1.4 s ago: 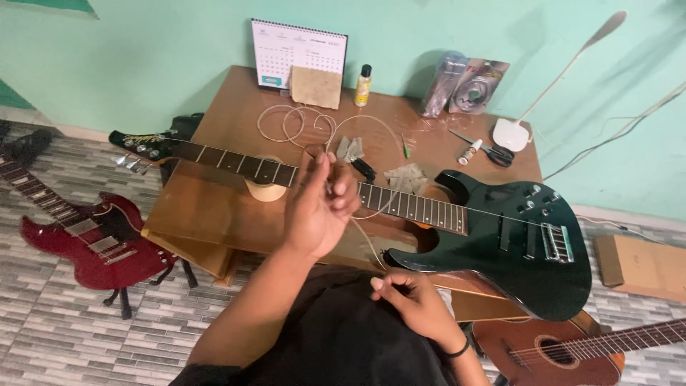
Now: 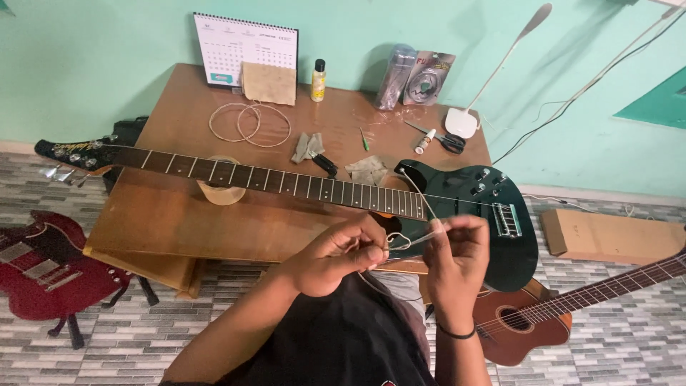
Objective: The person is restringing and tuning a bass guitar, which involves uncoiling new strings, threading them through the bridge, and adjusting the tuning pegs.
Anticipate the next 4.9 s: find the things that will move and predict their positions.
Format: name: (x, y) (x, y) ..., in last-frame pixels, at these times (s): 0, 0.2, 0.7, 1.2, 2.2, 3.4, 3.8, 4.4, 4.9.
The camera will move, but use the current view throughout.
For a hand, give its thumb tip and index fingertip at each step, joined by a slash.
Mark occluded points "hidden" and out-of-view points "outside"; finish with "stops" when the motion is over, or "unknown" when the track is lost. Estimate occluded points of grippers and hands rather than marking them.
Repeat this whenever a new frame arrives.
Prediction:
metal guitar string with curled end: (399, 252) (400, 252) (392, 254) (385, 252) (360, 209) (388, 257) (389, 266) (361, 232) (392, 239)
left hand: (378, 254)/(378, 258) (373, 249)/(374, 255) (367, 223)/(361, 231) (365, 221)/(364, 231) (325, 192)/(326, 201) (383, 234)/(385, 240) (384, 241)/(388, 243) (355, 198)/(355, 205) (392, 239)/(383, 249)
right hand: (438, 225)/(449, 228) (440, 226)/(423, 211) (452, 236)/(440, 250) (447, 234)/(443, 237) (561, 242)/(555, 268) (431, 239)/(424, 258) (421, 237)/(421, 253) (550, 233)/(540, 248) (401, 230)/(418, 229)

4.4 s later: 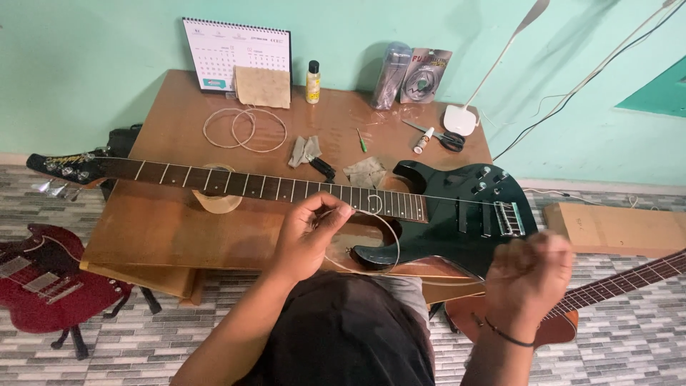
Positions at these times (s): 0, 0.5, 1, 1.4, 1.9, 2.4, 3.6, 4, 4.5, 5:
metal guitar string with curled end: (359, 241) (391, 249) (386, 251) (365, 247) (388, 237) (390, 246) (393, 310) (376, 277) (387, 259) (380, 241)
left hand: (352, 208)/(352, 216) (390, 249)/(382, 260) (387, 238)/(380, 248) (357, 219)/(356, 227) (384, 235)/(389, 243) (384, 243)/(386, 250) (393, 301)/(390, 302) (394, 260)/(391, 269) (393, 255)/(380, 264) (363, 234)/(355, 243)
right hand: (554, 237)/(544, 253) (400, 238)/(418, 237) (434, 227)/(424, 235) (562, 233)/(548, 231) (405, 240)/(412, 222) (416, 254)/(411, 260) (445, 214)/(464, 206) (496, 227)/(458, 187) (422, 231)/(402, 235) (445, 232)/(439, 228)

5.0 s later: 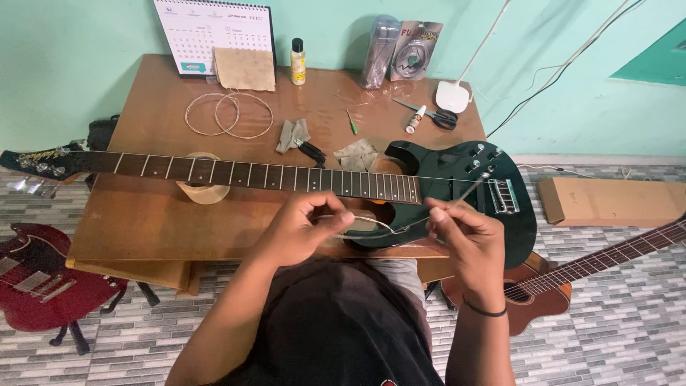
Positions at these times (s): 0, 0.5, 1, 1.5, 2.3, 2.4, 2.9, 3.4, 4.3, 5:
metal guitar string with curled end: (370, 227) (359, 232) (363, 239) (364, 229) (359, 236) (359, 234) (365, 227) (359, 224) (286, 85) (281, 114)
left hand: (352, 221)/(345, 230) (362, 211)/(353, 220) (371, 261)/(345, 258) (365, 236)/(348, 243) (368, 221)/(363, 242) (367, 220)/(357, 239) (345, 207)/(340, 224) (363, 212)/(339, 221) (259, 95)/(260, 87) (254, 120)/(261, 127)
right hand: (437, 214)/(431, 210) (385, 253)/(377, 240) (380, 252)/(375, 241) (379, 241)/(374, 229) (377, 227)/(370, 243) (383, 225)/(377, 230) (403, 228)/(416, 237) (388, 231)/(401, 235) (306, 95)/(311, 78) (316, 137)/(307, 108)

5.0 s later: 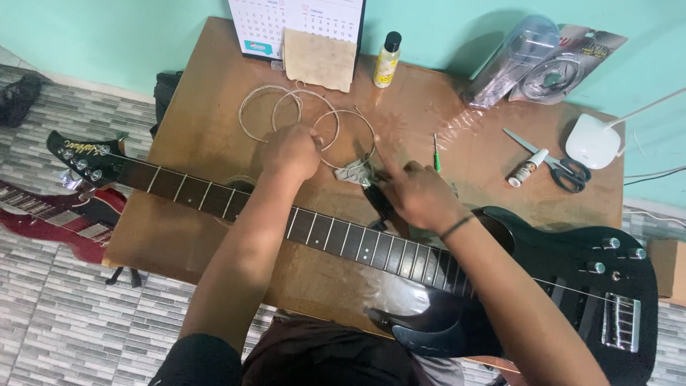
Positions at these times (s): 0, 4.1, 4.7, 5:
left hand: (311, 142)/(317, 151) (127, 134)/(95, 129) (120, 151)/(107, 147) (133, 145)/(119, 154)

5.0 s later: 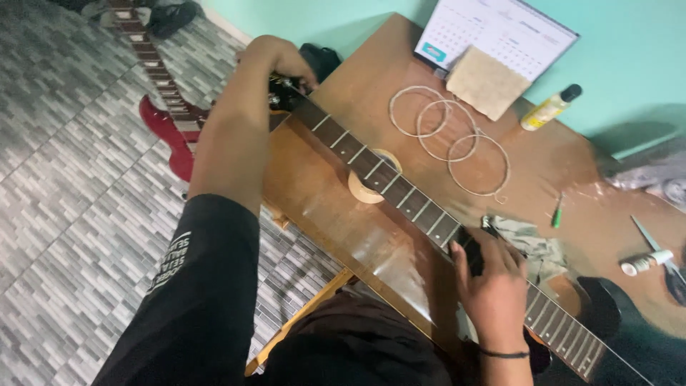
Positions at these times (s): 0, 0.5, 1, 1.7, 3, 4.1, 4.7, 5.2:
left hand: (320, 83)/(299, 87) (318, 89)/(289, 75) (317, 94)/(294, 83) (322, 90)/(301, 85) (315, 92)/(295, 89) (321, 86)/(302, 92) (324, 84)/(305, 88) (321, 80)/(304, 84)
right hand: (456, 248)/(471, 233) (419, 233)/(436, 201) (351, 169)/(374, 157) (356, 171)/(371, 151) (357, 171)/(371, 153) (356, 171)/(372, 156) stops

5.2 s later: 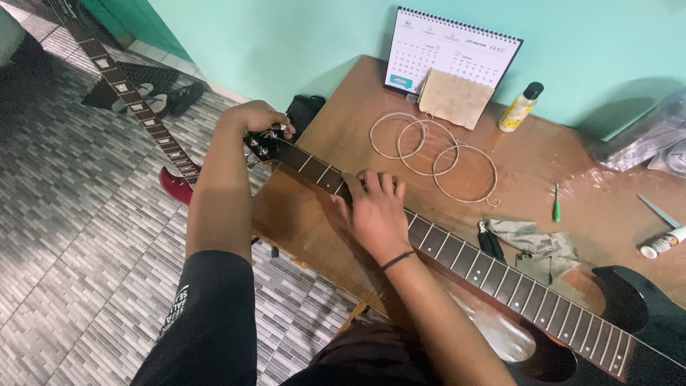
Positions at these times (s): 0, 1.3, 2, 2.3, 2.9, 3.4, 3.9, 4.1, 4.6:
left hand: (297, 124)/(285, 130) (297, 122)/(285, 127) (282, 125)/(279, 128) (301, 128)/(284, 133) (302, 127)/(281, 126) (303, 126)/(278, 124) (300, 125)/(279, 125) (303, 130)/(282, 128) (300, 131)/(276, 126)

